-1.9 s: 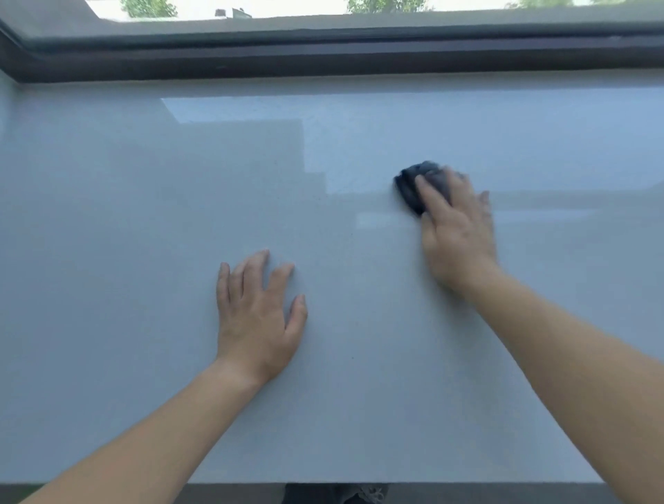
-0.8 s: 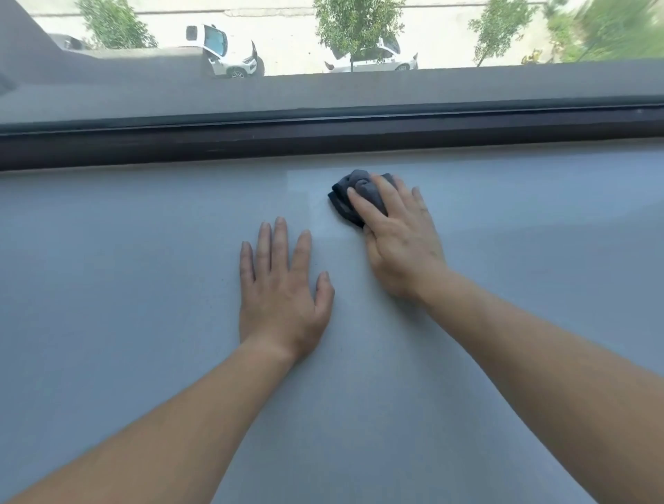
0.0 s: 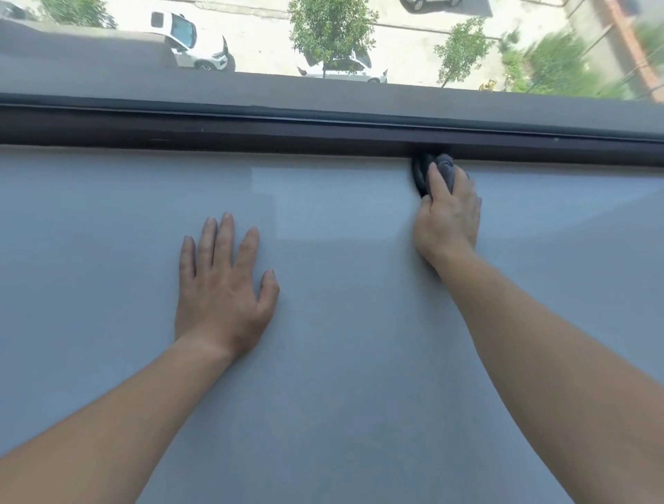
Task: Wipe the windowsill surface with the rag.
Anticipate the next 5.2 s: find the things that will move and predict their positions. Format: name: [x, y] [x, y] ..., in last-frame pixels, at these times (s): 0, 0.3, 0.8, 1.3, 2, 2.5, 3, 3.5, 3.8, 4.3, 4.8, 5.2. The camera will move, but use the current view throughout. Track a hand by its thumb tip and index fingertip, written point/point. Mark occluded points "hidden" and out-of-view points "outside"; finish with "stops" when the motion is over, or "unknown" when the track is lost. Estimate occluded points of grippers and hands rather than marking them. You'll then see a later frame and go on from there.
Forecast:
dark gray rag: [435, 175] [440, 174] [454, 179] [453, 199] [434, 269] [455, 291] [468, 323] [445, 394] [471, 403] [475, 470] [528, 501] [590, 441]
left hand: [268, 270]/[248, 228] [265, 273]/[247, 234] [363, 292]/[341, 247] [364, 294]/[342, 249] [359, 293]/[344, 250] [344, 324]/[330, 289] [350, 437]/[329, 376] [351, 446]/[331, 379] [356, 500]/[339, 437] outside/[344, 454] outside/[397, 464] [461, 460]/[438, 400]
right hand: [429, 200]/[432, 169] [443, 196]/[437, 167] [456, 202]/[454, 170] [452, 225]/[449, 190] [449, 297]/[433, 262] [457, 321]/[448, 282] [463, 353]/[461, 310] [445, 432]/[442, 384] [473, 437]/[466, 391] outside/[471, 462] outside/[523, 491] [586, 478]/[582, 430]

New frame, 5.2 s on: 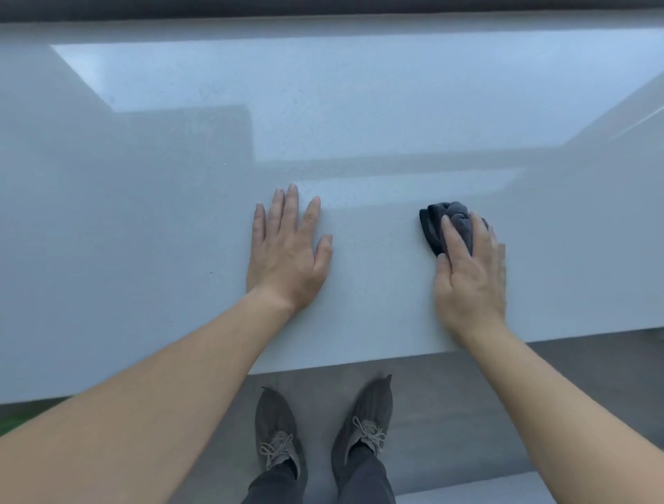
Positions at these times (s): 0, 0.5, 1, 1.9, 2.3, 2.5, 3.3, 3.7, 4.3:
dark gray rag: [449, 228] [433, 171] [393, 140] [388, 41] [367, 22] [328, 38] [422, 47] [462, 36] [418, 114]
left hand: [322, 232]/[309, 193] [326, 234]/[313, 198] [314, 183]/[301, 170] [313, 102]/[294, 75] [313, 107]/[295, 80] [313, 109]/[296, 84] [314, 103]/[297, 83] [381, 126]/[359, 106] [381, 127]/[359, 103]
right hand: [444, 258]/[444, 221] [429, 202]/[426, 163] [395, 170]/[388, 132] [384, 67]/[385, 38] [362, 47]/[362, 20] [339, 58]/[328, 33] [426, 73]/[422, 44] [457, 62]/[457, 32] [436, 138]/[416, 109]

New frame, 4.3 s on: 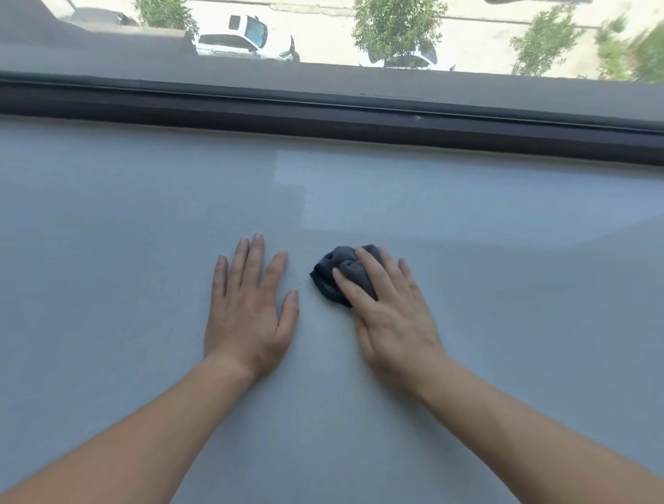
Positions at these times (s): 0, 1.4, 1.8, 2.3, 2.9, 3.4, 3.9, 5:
dark gray rag: [345, 274] [317, 406] [386, 364] [338, 479] outside outside [440, 376] [493, 166]
left hand: [290, 291]/[278, 250] [251, 420]/[254, 370] [243, 446]/[247, 383] [243, 448]/[247, 384] [261, 469]/[285, 408] [358, 428]/[350, 368] [360, 426]/[352, 367] [387, 256]/[376, 218]
right hand: [362, 307]/[344, 267] [333, 449]/[311, 398] [383, 400]/[381, 351] outside/[332, 468] outside outside [463, 405]/[440, 363] [488, 194]/[492, 156]

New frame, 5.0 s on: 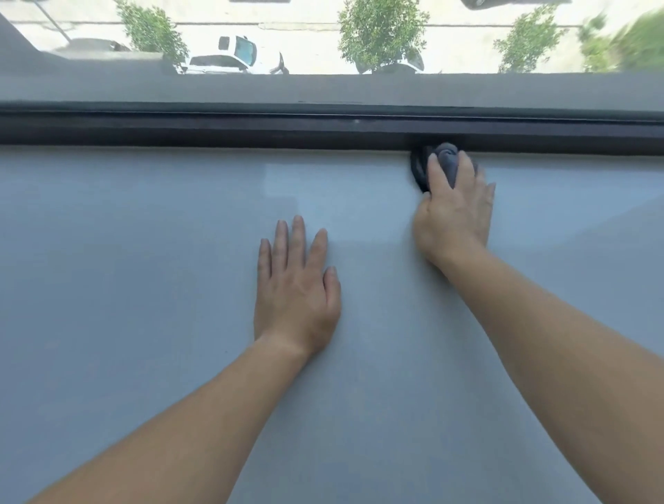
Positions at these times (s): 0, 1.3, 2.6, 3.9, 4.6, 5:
dark gray rag: [438, 167] [494, 191] [558, 271] outside outside [585, 449]
left hand: [328, 267]/[318, 228] [434, 308]/[416, 266] [442, 317]/[418, 267] [412, 486]/[398, 410] [515, 460]/[502, 399] [514, 401]/[490, 345]
right hand: [435, 197]/[437, 157] [498, 217]/[487, 183] [563, 305]/[553, 260] outside/[549, 496] outside [606, 497]/[576, 444]

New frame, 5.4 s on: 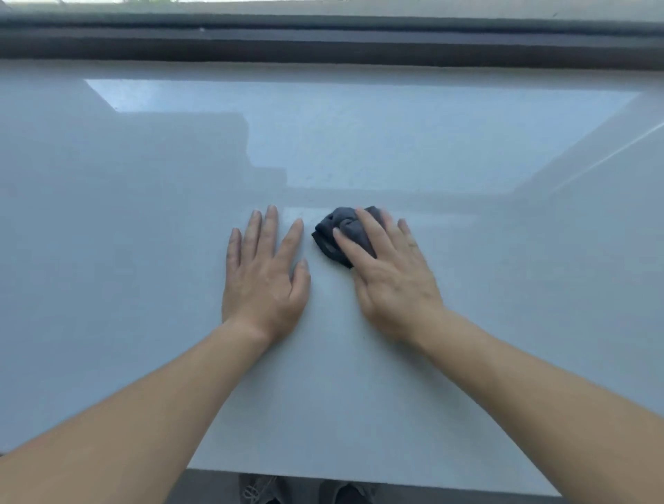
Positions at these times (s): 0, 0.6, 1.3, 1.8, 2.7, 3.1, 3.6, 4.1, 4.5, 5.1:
dark gray rag: [348, 235] [414, 118] [342, 93] [424, 108] [472, 150] [450, 225] [491, 229] [487, 272] [474, 359] [558, 368]
left hand: [299, 260]/[294, 218] [298, 248]/[296, 219] [327, 175]/[313, 142] [327, 180]/[330, 150] [396, 219]/[381, 181] [398, 218]/[382, 181] [381, 235]/[371, 197] [357, 322]/[353, 275] [358, 322]/[355, 274] [424, 319]/[431, 273]
right hand: [363, 270]/[343, 230] [419, 144]/[412, 110] [348, 116]/[338, 89] [430, 133]/[420, 107] [487, 177]/[472, 141] [473, 253]/[451, 216] [499, 259]/[488, 220] [486, 307]/[482, 263] [490, 397]/[473, 351] [547, 405]/[551, 355]

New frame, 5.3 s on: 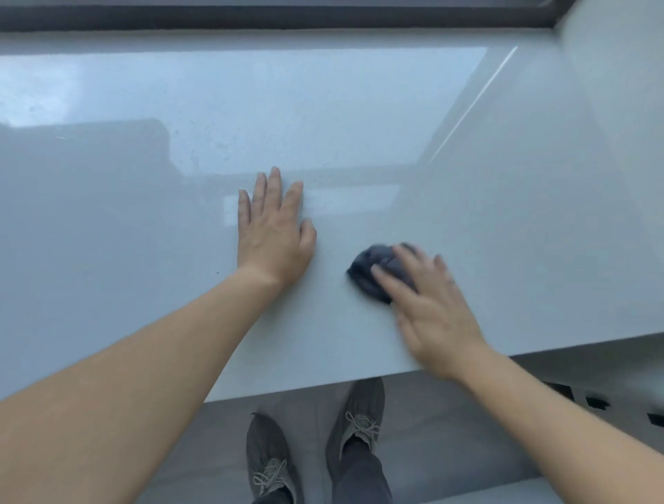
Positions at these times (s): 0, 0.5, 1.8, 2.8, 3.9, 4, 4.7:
dark gray rag: [382, 272] [410, 156] [330, 51] [431, 59] [421, 136] [416, 153] [471, 150]
left hand: [302, 218]/[293, 178] [306, 213]/[297, 181] [306, 115]/[292, 89] [342, 119]/[332, 107] [373, 148]/[355, 123] [372, 148]/[355, 122] [388, 232]/[373, 199]
right hand: [402, 298]/[381, 264] [415, 184]/[406, 150] [343, 72]/[328, 44] [434, 82]/[429, 55] [435, 163]/[419, 125] [435, 180]/[414, 148] [471, 178]/[465, 145]

